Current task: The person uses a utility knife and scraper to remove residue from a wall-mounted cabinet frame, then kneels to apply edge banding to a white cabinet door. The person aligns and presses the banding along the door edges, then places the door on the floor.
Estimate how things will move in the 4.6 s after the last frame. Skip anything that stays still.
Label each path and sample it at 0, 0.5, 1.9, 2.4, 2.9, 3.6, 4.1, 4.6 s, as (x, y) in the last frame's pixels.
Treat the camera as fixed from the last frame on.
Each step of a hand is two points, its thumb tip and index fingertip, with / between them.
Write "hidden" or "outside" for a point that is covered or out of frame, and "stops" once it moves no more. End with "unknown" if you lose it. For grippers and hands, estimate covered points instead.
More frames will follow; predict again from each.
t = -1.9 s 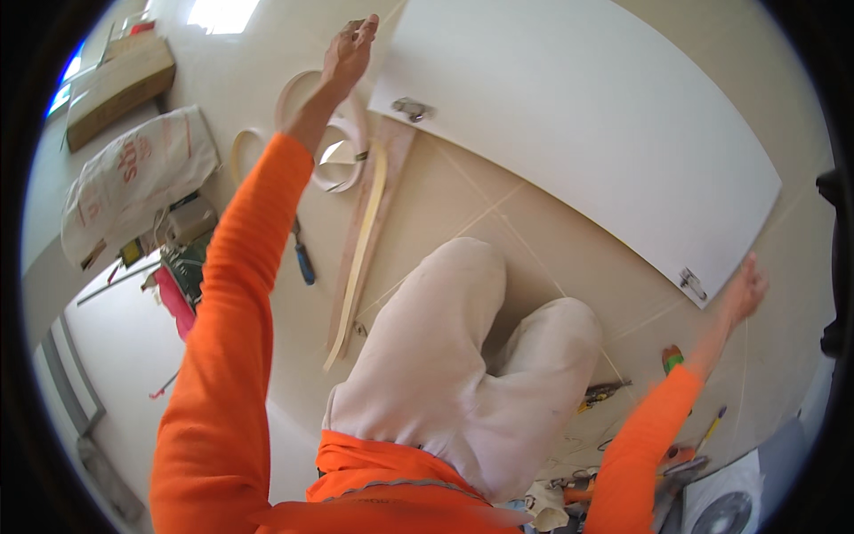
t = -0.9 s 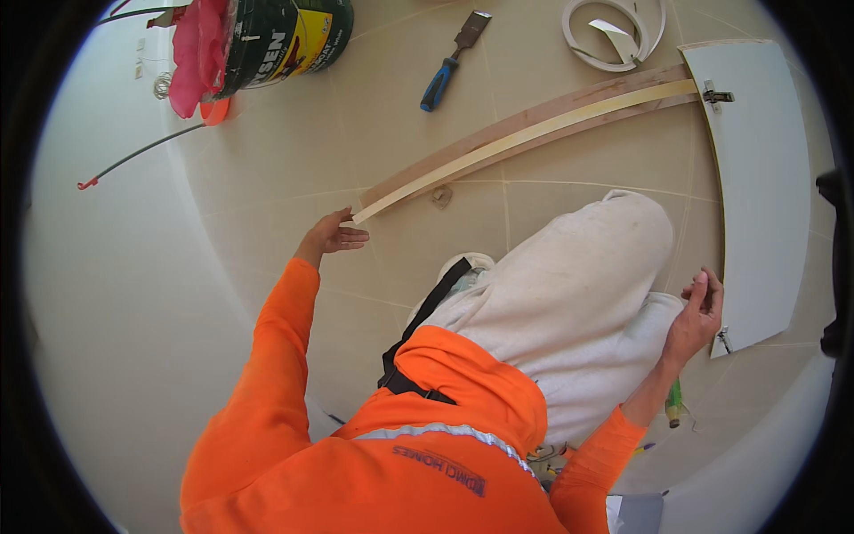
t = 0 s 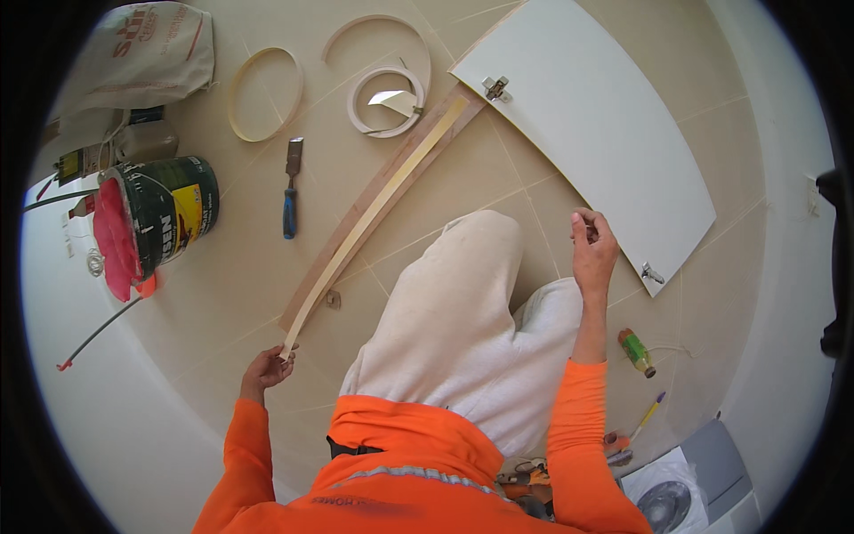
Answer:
white cabinet door with hinges: (600, 133) (600, 133) (600, 150) (621, 121) (625, 90) (588, 21) (633, 65) (746, 149)
left hand: (280, 343)/(294, 345) (258, 329)/(268, 341) (504, 11)/(471, 22) outside unknown
right hand: (577, 214)/(579, 214) (561, 215)/(563, 214) (690, 239)/(685, 259) (711, 251)/(699, 262) (717, 275)/(692, 261) (669, 292)/(644, 253) (650, 291)/(628, 248) (637, 279)/(610, 250)

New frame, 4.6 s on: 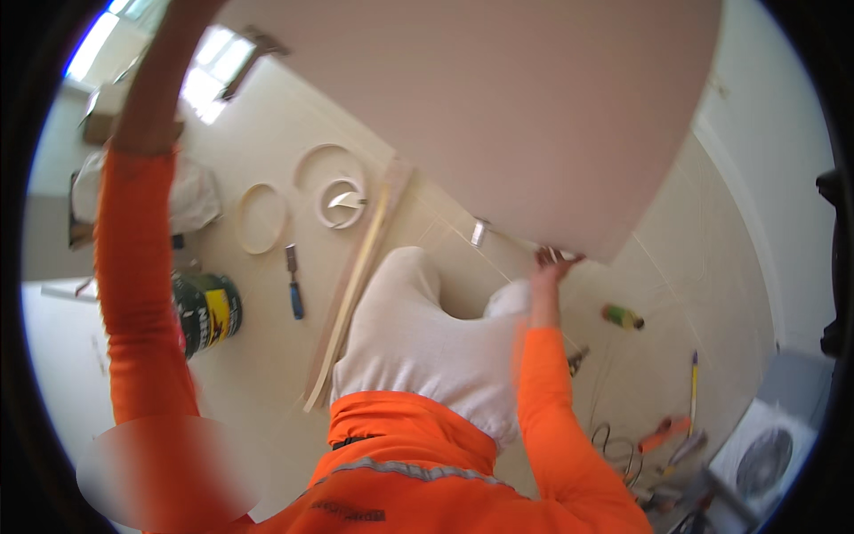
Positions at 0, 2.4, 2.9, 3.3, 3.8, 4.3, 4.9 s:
white cabinet door with hinges: (520, 93) hidden hidden hidden (512, 40) (522, 63) (549, 61)
curled edge banding strip: (262, 219) (270, 206) (258, 201) (246, 176) (317, 227) (584, 63) (639, 95)

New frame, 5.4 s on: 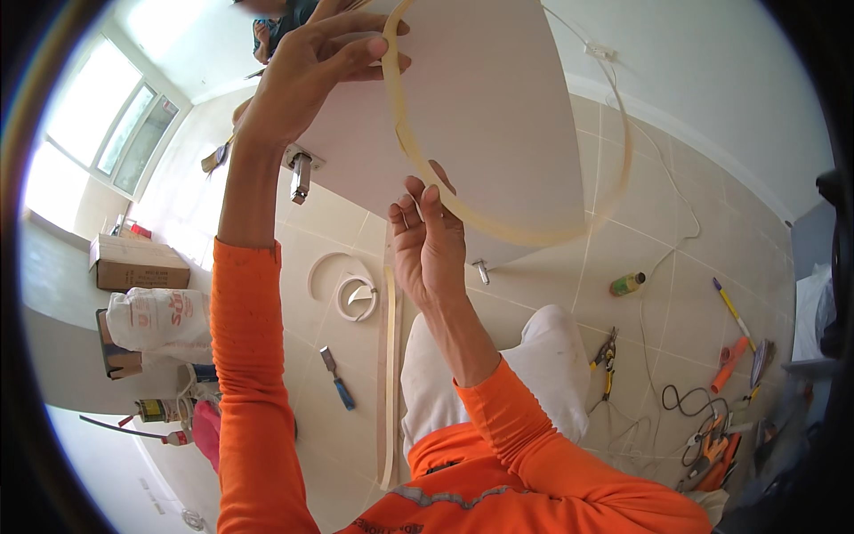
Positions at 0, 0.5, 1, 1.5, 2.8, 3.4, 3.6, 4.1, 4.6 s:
white cabinet door with hinges: (460, 120) (461, 113) (479, 135) (516, 158) (515, 129) (479, 130) (472, 134) (465, 133) (467, 125)
curled edge banding strip: (507, 120) (529, 92) (624, 92) (637, 122) (725, 223) (656, 143) (637, 133) (605, 119) (572, 116)
left hand: (380, 45)/(388, 29) (378, 44)/(390, 33) (388, 58)/(399, 39) (479, 61)/(480, 45) (437, 20)/(431, 42) (391, 28)/(361, 59) (390, 25)/(357, 61) (369, 27)/(336, 65) (366, 26)/(330, 61)
right hand: (433, 190)/(428, 166) (493, 186)/(483, 165) (587, 284)/(584, 270) (745, 250)/(755, 234) (777, 106)/(774, 68) (647, 134)/(668, 93) (632, 129)/(647, 81) (591, 122)/(603, 75) (570, 126)/(570, 72)

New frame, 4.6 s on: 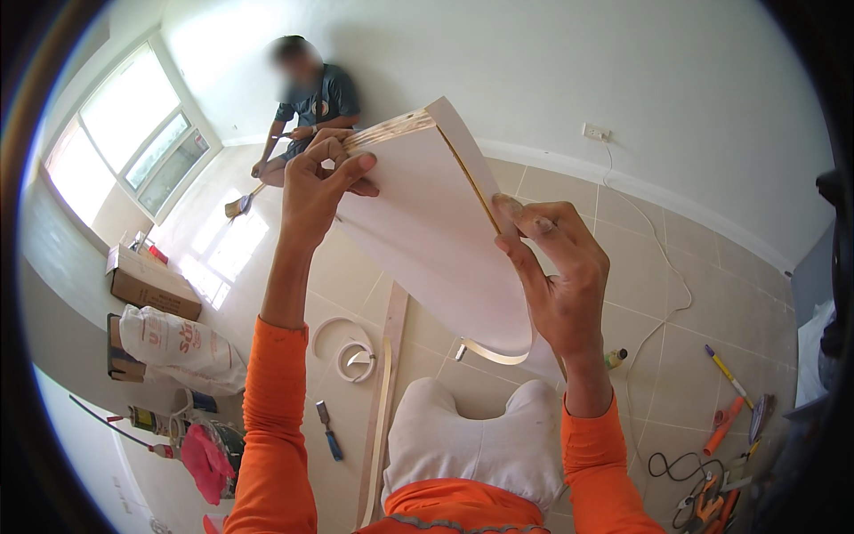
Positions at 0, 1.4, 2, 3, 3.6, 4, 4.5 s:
white cabinet door with hinges: (434, 240) (426, 241) (419, 236) (446, 252) (439, 245) (441, 261) (410, 249)
curled edge banding strip: (507, 234) (473, 221) (475, 216) (461, 204) (473, 226) (456, 247) (427, 218)
left hand: (370, 155)/(345, 178) (350, 161)/(326, 182) (378, 170)/(353, 152) (416, 115)/(405, 131) (388, 84)/(394, 89) (354, 66)/(352, 67) (333, 70)/(335, 75)
right hand: (509, 239)/(504, 202) (477, 245)/(469, 201) (482, 251)/(476, 210) (474, 242)/(468, 204) (509, 288)/(550, 247) (519, 370)/(528, 359) (474, 370)/(487, 352)

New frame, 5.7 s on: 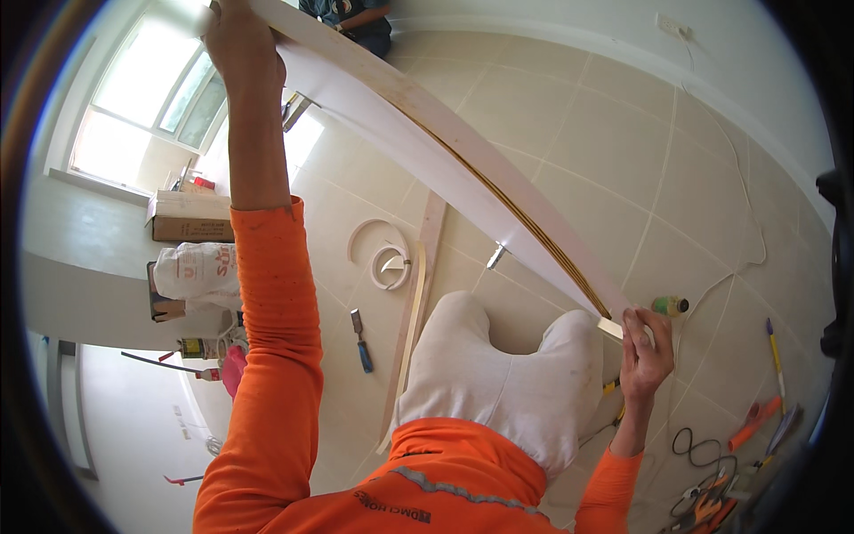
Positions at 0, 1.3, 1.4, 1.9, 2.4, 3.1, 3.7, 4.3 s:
white cabinet door with hinges: (420, 154) (462, 172) (461, 175) (455, 184) (457, 189) (399, 142) (353, 138) (383, 176)
curled edge banding strip: (447, 131) (464, 167) (464, 168) (457, 180) (459, 186) (397, 159) (352, 158) (437, 144)
left hand: outside outside outside (202, 15)/(204, 8) (188, 12)/(199, 14) (184, 16)/(189, 23) (167, 38)/(177, 25) outside
right hand: (627, 323)/(628, 310) (582, 298)/(581, 283) (582, 297)/(581, 282) (574, 290)/(578, 281) (572, 288)/(574, 279) (462, 255)/(501, 206) (440, 247)/(474, 210) (389, 84)/(457, 134)

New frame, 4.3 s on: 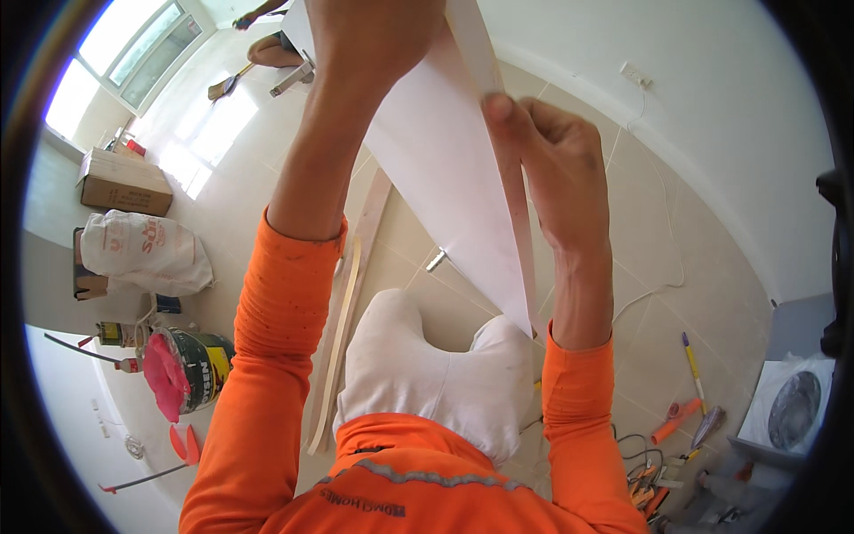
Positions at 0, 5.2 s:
white cabinet door with hinges: (447, 167) (408, 201)
curled edge banding strip: (507, 154) (411, 198)
right hand: (478, 89)/(492, 145) (549, 255)/(526, 272)

